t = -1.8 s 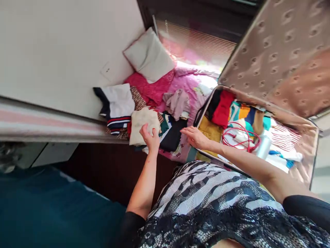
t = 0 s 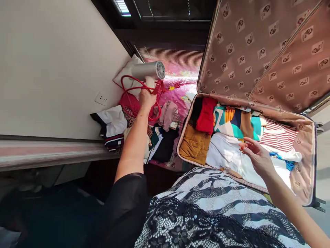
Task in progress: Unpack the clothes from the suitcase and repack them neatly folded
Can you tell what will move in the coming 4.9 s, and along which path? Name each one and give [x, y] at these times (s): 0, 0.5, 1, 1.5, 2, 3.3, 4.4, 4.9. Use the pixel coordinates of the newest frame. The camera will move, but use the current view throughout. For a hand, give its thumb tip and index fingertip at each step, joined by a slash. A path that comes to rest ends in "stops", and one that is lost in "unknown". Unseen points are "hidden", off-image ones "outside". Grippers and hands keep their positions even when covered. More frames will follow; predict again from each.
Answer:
silver hair dryer with red cord: [148, 74] [179, 103] [178, 105] stops
dark red and black folded clothes: [206, 114] [206, 114] [206, 114] [206, 114] [205, 115] [201, 141] stops
teal and orange patterned garment: [236, 123] [236, 123] [236, 123] [235, 122] [235, 123] hidden [231, 115] [225, 116]
left hand: [151, 90]/[147, 89] [184, 113]/[179, 111] unknown
right hand: [241, 146]/[242, 139] [225, 143]/[226, 140] [247, 124]/[255, 123] [239, 123]/[240, 123] [237, 124]/[239, 125] unknown

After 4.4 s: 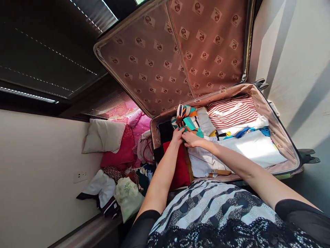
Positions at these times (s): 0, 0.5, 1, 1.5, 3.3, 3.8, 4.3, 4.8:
teal and orange patterned garment: [187, 121] [185, 124] [186, 123] [180, 120] [164, 182] [165, 186] [166, 189] [167, 192]
light beige folded garment: [206, 122] [206, 122] [202, 122] [189, 116] [141, 185] [147, 184] [152, 183] [156, 182]
left hand: [187, 125]/[183, 127] [178, 133]/[176, 130] [195, 132]/[185, 123] [194, 126]/[188, 120] [150, 185]/[151, 181] unknown
right hand: [184, 144]/[182, 140] [192, 126]/[194, 123] [204, 126]/[207, 121] [188, 121]/[188, 124] [205, 140]/[202, 141] [205, 145]/[203, 145] [206, 147]/[205, 146] [190, 163]/[193, 159]

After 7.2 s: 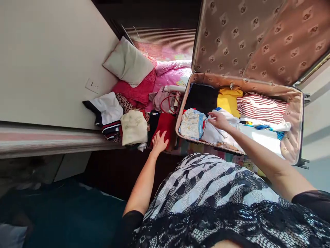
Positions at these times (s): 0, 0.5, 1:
left hand: [167, 140]/[166, 132] [191, 126]/[192, 119] [222, 131]/[217, 130]

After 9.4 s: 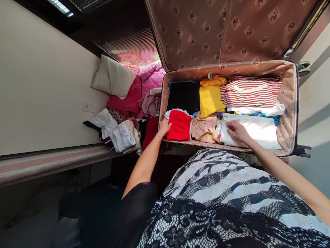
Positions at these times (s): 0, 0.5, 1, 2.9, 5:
bright red folded garment: [179, 125] [179, 125] [173, 122] [139, 144] [143, 139]
white and blue printed baby clothes: [172, 113] [172, 113] [183, 129] [143, 138] [154, 136]
left hand: [174, 123]/[171, 118] [186, 127]/[175, 120] [178, 127]/[174, 121] [161, 144]/[151, 136] [240, 141]/[236, 131]
right hand: [228, 130]/[226, 129] [211, 128]/[211, 126] [211, 126]/[211, 123] [150, 150]/[151, 146] unknown

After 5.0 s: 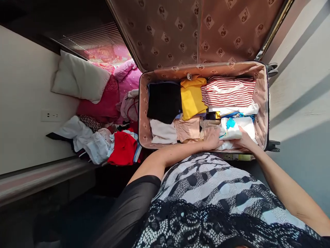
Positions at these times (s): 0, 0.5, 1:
left hand: [222, 141]/[218, 132] [214, 136]/[212, 124] [227, 138]/[221, 133]

